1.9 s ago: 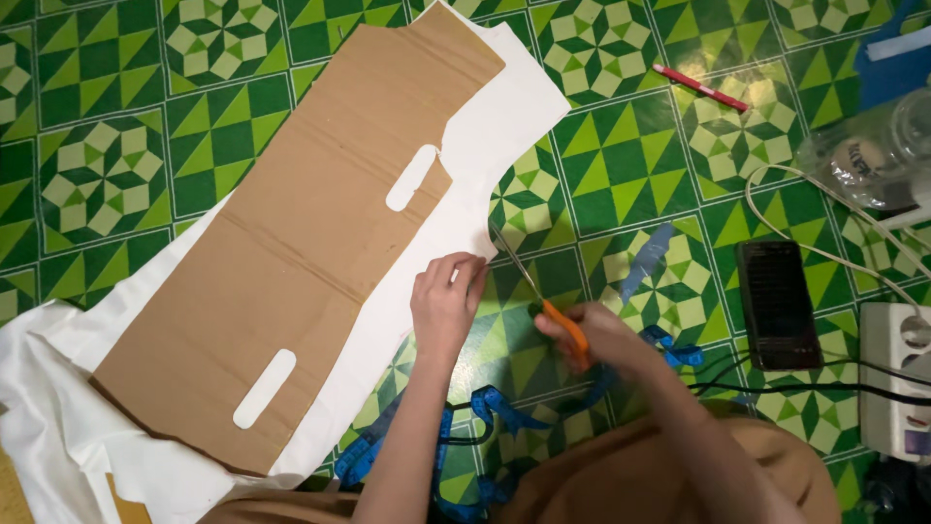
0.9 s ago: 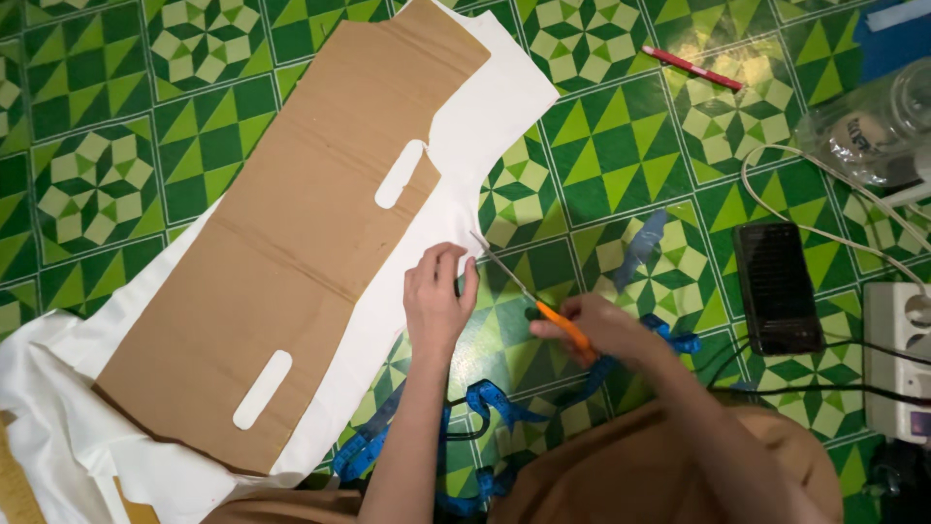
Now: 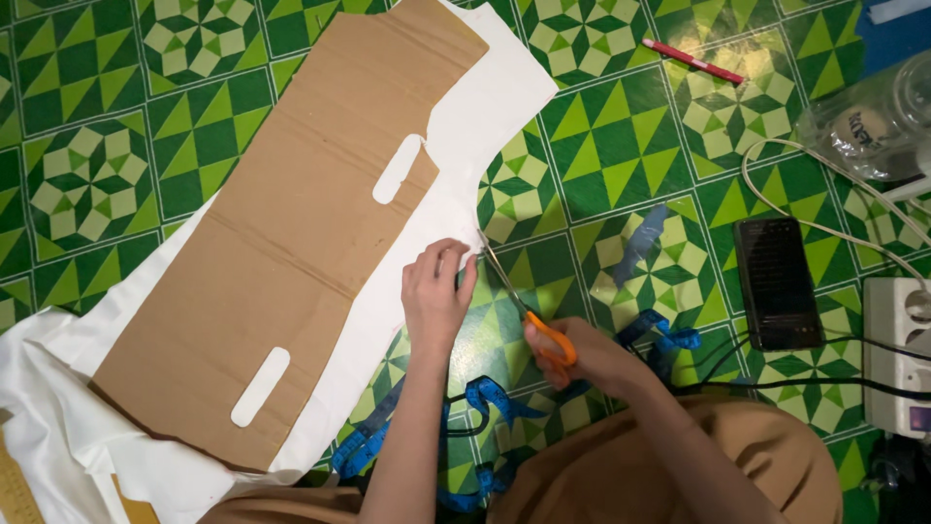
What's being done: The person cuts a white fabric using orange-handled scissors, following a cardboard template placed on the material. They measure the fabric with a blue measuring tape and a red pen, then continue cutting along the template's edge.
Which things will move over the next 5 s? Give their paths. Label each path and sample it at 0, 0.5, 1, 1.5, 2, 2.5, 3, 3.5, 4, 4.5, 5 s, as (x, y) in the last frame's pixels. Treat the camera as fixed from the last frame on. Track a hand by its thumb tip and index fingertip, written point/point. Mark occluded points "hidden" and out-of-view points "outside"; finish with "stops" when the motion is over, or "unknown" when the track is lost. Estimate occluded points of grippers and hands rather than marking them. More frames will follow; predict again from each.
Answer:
orange-handled scissors: (528, 314) (523, 296) (525, 289) (526, 294) (520, 293) (516, 300) (504, 305) (500, 301) (495, 300) (492, 295) (490, 291)
right hand: (529, 325)/(547, 360) (512, 307)/(537, 330) (519, 301)/(544, 322) (515, 308)/(553, 325) (507, 308)/(543, 325) (503, 314)/(530, 332) (489, 317)/(516, 343) (482, 314)/(508, 340) (474, 308)/(499, 336) (470, 300)/(495, 330) (470, 296)/(496, 326)

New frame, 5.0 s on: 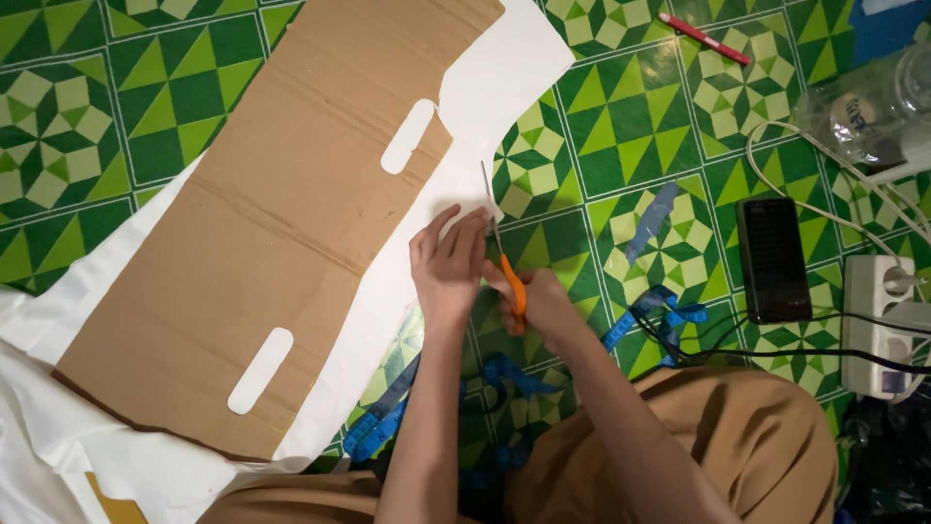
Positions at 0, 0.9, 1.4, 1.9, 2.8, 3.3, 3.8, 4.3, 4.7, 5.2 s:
orange-handled scissors: (503, 262) (499, 262) (501, 256) (498, 256) (545, 272) (537, 288) (571, 279) (562, 280) (542, 273) (531, 278)
left hand: (477, 230)/(479, 221) (481, 237)/(479, 222) (478, 233)/(479, 222) (478, 233)/(479, 221) (456, 229)/(454, 218) (487, 240)/(488, 232) (485, 240)/(485, 226) (485, 235)/(474, 220) (489, 237)/(484, 224) (488, 238)/(483, 225)
right hand: (484, 267)/(508, 298) (479, 273)/(500, 299) (486, 266)/(503, 294) (478, 268)/(499, 290) (526, 273)/(521, 301) (525, 294)/(524, 330) (560, 292)/(589, 314) (556, 300)/(598, 312) (534, 288)/(568, 307) (516, 294)/(551, 315)

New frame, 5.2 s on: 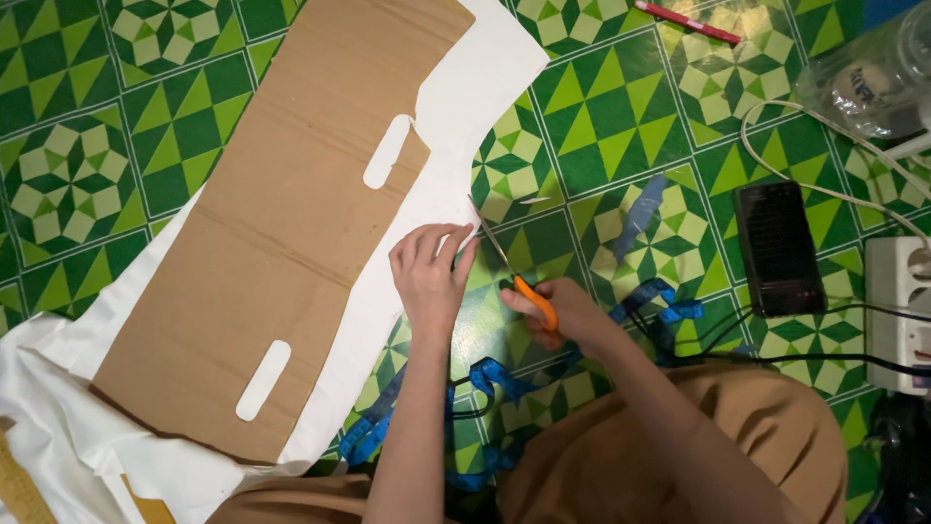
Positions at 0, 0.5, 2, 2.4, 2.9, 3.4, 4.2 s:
orange-handled scissors: (518, 279) (518, 282) (505, 286) (501, 285) (493, 285) (485, 279) (482, 271)
left hand: (473, 241)/(466, 229) (466, 236)/(460, 227) (441, 233)/(445, 223) (439, 237)/(445, 223) (433, 233)/(438, 222) (439, 251)/(442, 227) (395, 252)/(432, 231)
right hand: (502, 295)/(541, 316) (499, 296)/(536, 314) (485, 300)/(515, 321) (479, 297)/(508, 325) (470, 296)/(496, 318) (462, 289)/(485, 318) (461, 269)/(479, 306)

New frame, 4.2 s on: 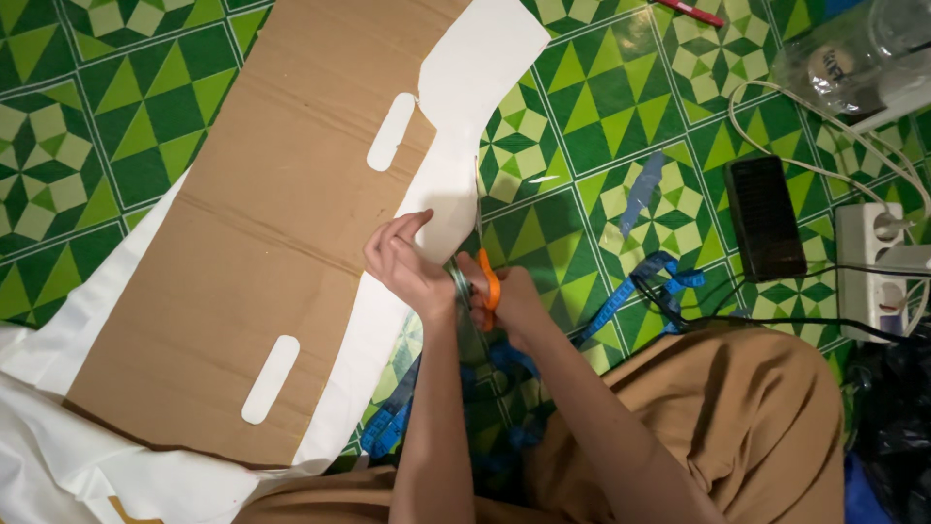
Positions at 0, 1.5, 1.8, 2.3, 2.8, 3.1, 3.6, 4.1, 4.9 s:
orange-handled scissors: (482, 255) (476, 239) (477, 240) (479, 240) (472, 244) (471, 243) (470, 244) (467, 246) (463, 240)
left hand: (399, 239)/(430, 217) (395, 240)/(428, 215) (395, 240)/(428, 215) (334, 272)/(384, 237) (313, 294)/(312, 273) (316, 288)/(315, 265) (376, 313)/(338, 271) stops
right hand: (461, 254)/(480, 291) (455, 240)/(467, 270) (452, 240)/(468, 274) (461, 245)/(472, 271) (452, 245)/(467, 277) (450, 245)/(462, 276) (451, 242)/(463, 277) (447, 244)/(462, 286) (442, 234)/(453, 277)

